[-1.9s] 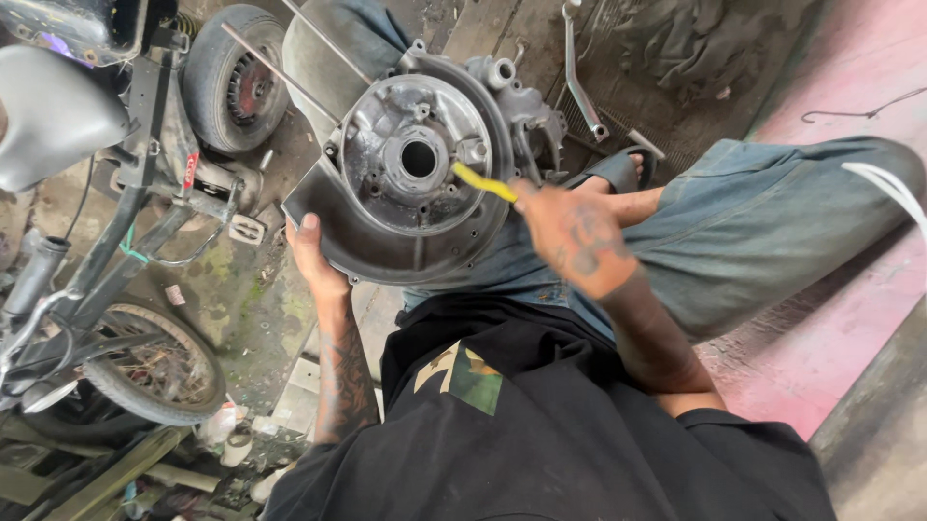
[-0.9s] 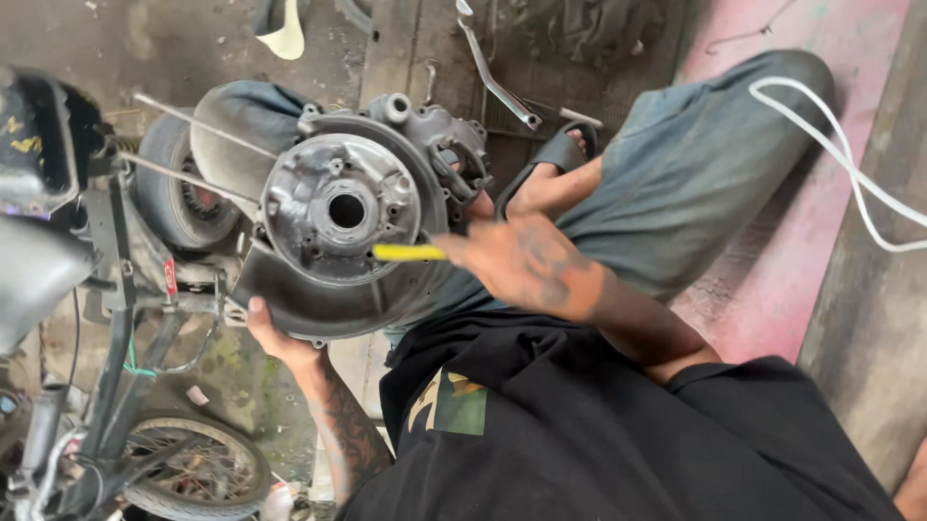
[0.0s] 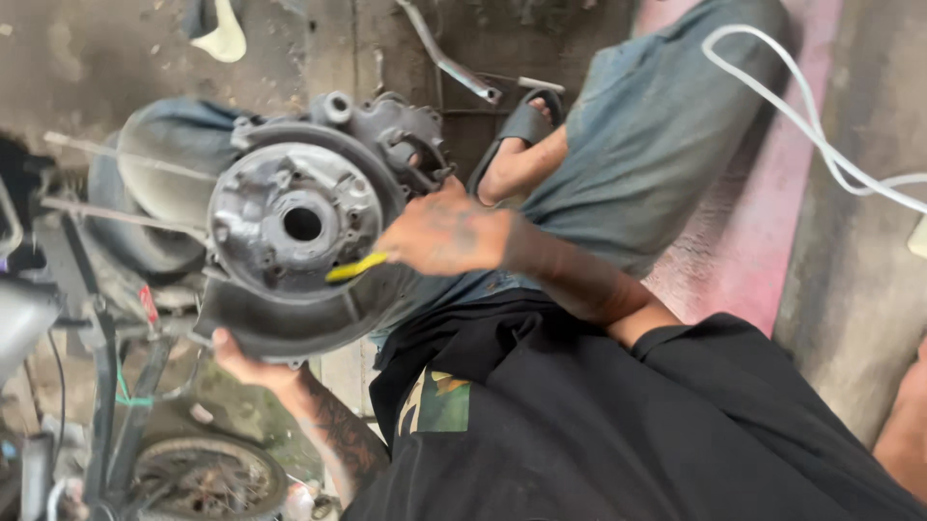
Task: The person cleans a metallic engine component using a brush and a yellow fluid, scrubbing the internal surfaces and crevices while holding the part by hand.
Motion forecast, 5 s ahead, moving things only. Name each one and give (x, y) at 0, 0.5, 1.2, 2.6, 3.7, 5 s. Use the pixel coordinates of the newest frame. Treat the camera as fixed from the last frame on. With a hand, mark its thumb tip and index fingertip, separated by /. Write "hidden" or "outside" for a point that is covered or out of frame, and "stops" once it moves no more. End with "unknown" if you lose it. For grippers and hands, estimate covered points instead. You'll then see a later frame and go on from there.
yellow toothbrush: (385, 256) (372, 261) (335, 268) (351, 211) (354, 212) (633, 260)
left hand: (234, 315)/(238, 281) (209, 321)/(197, 282) (223, 298)/(206, 278) (213, 297)/(203, 281) (222, 298)/(210, 279) (221, 316)/(229, 288)
right hand: (387, 255)/(381, 257) (374, 267)/(360, 266) (341, 264)/(315, 266) (354, 197)/(355, 195) (355, 203)/(353, 202) (624, 268)/(601, 241)

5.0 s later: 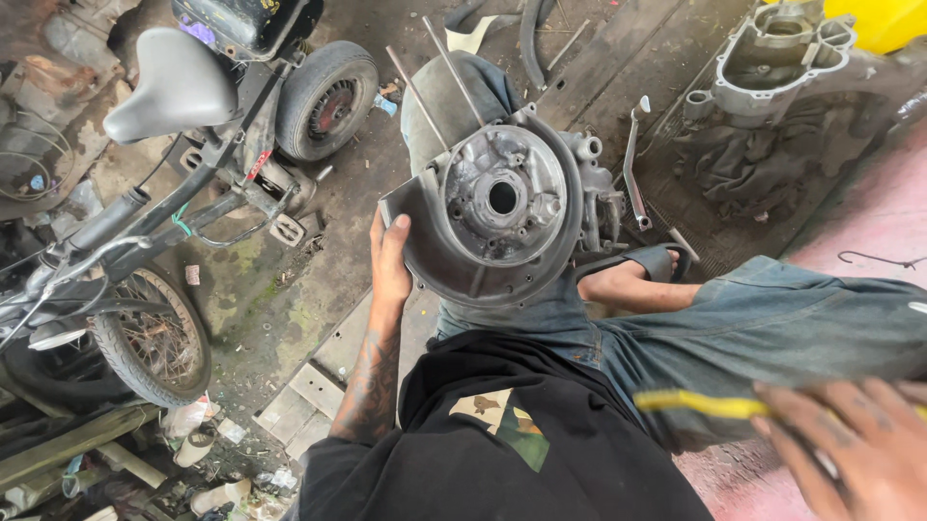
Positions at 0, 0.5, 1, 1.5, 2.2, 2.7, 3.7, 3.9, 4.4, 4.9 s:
yellow toothbrush: (775, 410) (547, 226) (567, 211) (552, 231) (538, 230) (506, 253) (552, 267) (507, 252) (562, 263) (562, 228)
left hand: (404, 216)/(416, 202) (415, 204)/(395, 185) (416, 203)/(396, 185) (418, 204)/(400, 184) (410, 209)/(391, 192) stops
right hand: (759, 411)/(755, 377) (591, 273)/(554, 226) (588, 234)/(551, 217) (576, 259)/(532, 244) (574, 259)/(527, 229) (548, 278)/(498, 252) (535, 251)/(496, 235) (528, 262)/(496, 245) (579, 271)/(544, 261) (548, 244)/(549, 240)

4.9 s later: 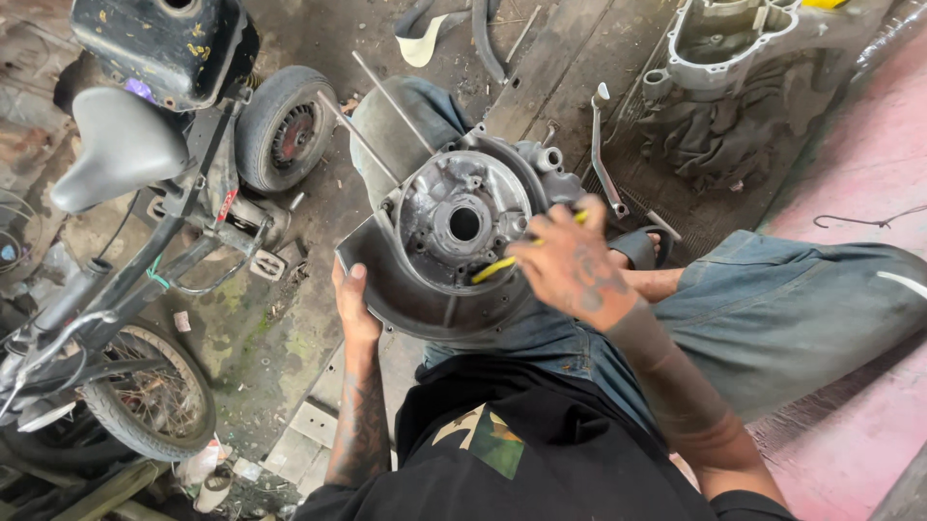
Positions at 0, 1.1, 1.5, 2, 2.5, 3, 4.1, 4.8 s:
yellow toothbrush: (530, 247) (542, 242) (570, 208) (548, 228) (530, 237) (523, 260) (534, 189) (536, 220)
left hand: (368, 256)/(353, 231) (375, 261)/(363, 230) (374, 268)/(371, 232) (376, 268)/(371, 231) (375, 263)/(362, 230) (366, 266)/(350, 238) (344, 253)/(358, 229) (382, 282)/(347, 273)
right hand: (517, 266)/(519, 261) (537, 256)/(540, 254) (564, 224)/(567, 222) (548, 246)/(551, 244) (529, 248)/(529, 247) (497, 276)/(495, 273) (531, 189)/(510, 177) (561, 213)/(550, 208)

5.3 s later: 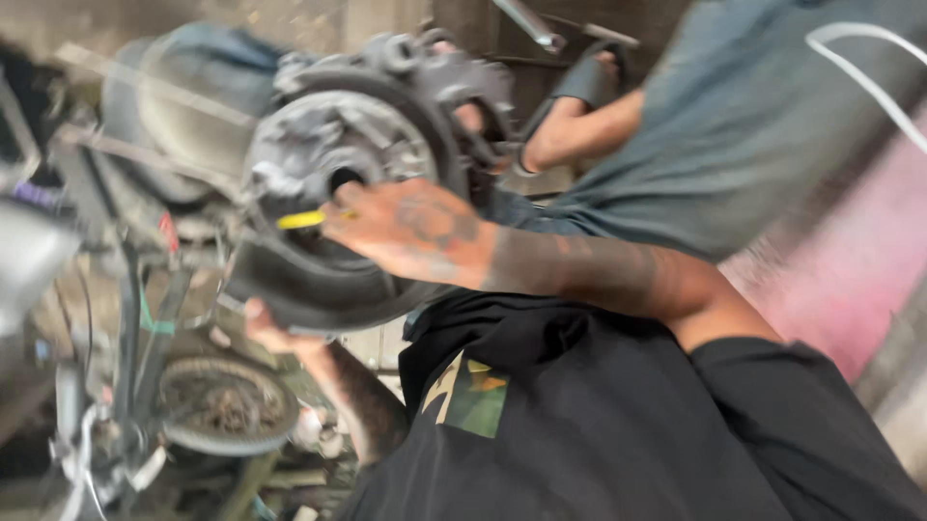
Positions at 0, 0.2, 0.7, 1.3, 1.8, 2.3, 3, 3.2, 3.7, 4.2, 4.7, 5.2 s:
grey metal crankcase half with two long studs: (352, 195) (369, 199) (337, 217) (335, 214) (326, 220) (332, 219) (353, 206) stops
yellow toothbrush: (348, 214) (331, 192) (329, 212) (308, 190) (313, 118) (367, 100) (419, 147) (449, 204) (403, 234) (412, 219) (400, 266) (392, 275)
left hand: (261, 306)/(259, 287) (301, 308)/(275, 295) (257, 317)/(250, 273) (258, 314)/(250, 272) (250, 321)/(247, 266) (253, 318)/(250, 268) (271, 290)/(237, 256) (272, 294)/(238, 253) (268, 293)/(236, 261) (273, 290)/(237, 259) (268, 291)/(235, 252) (261, 287)/(231, 257)
right hand: (353, 222)/(340, 228) (347, 195)/(312, 188) (309, 208)/(296, 193) (303, 214)/(293, 204) (282, 162)/(278, 165) (343, 122)/(323, 126) (419, 157)/(427, 158) (452, 185)/(456, 184) (419, 246)/(411, 248) (446, 265)/(428, 263) (415, 271)/(393, 273) (400, 301)/(380, 281)

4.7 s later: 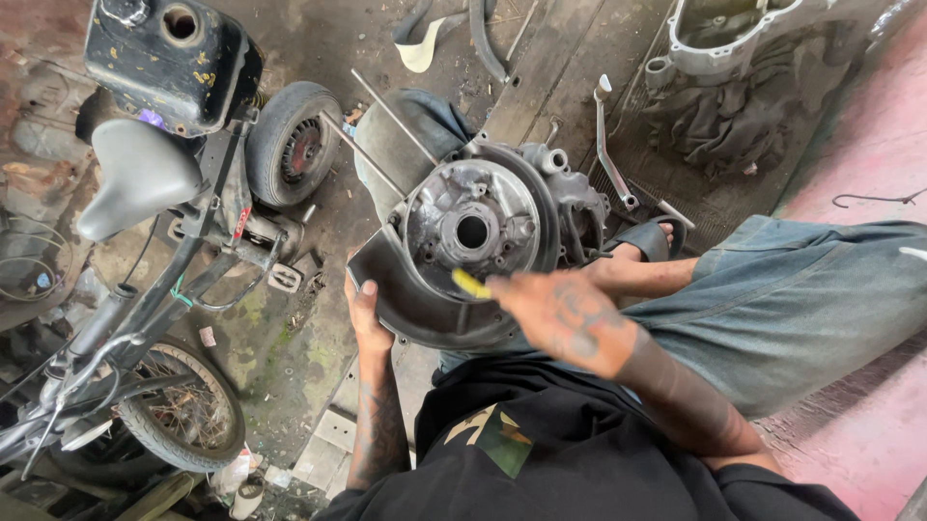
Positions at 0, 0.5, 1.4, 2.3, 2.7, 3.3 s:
yellow toothbrush: (503, 295) (489, 302) (493, 305) (518, 265) (539, 263) (559, 252)
right hand: (514, 303)/(492, 300) (486, 325)/(477, 302) (488, 301)/(474, 304) (505, 278)/(493, 286) (523, 285)/(517, 285) (534, 279)/(534, 273)

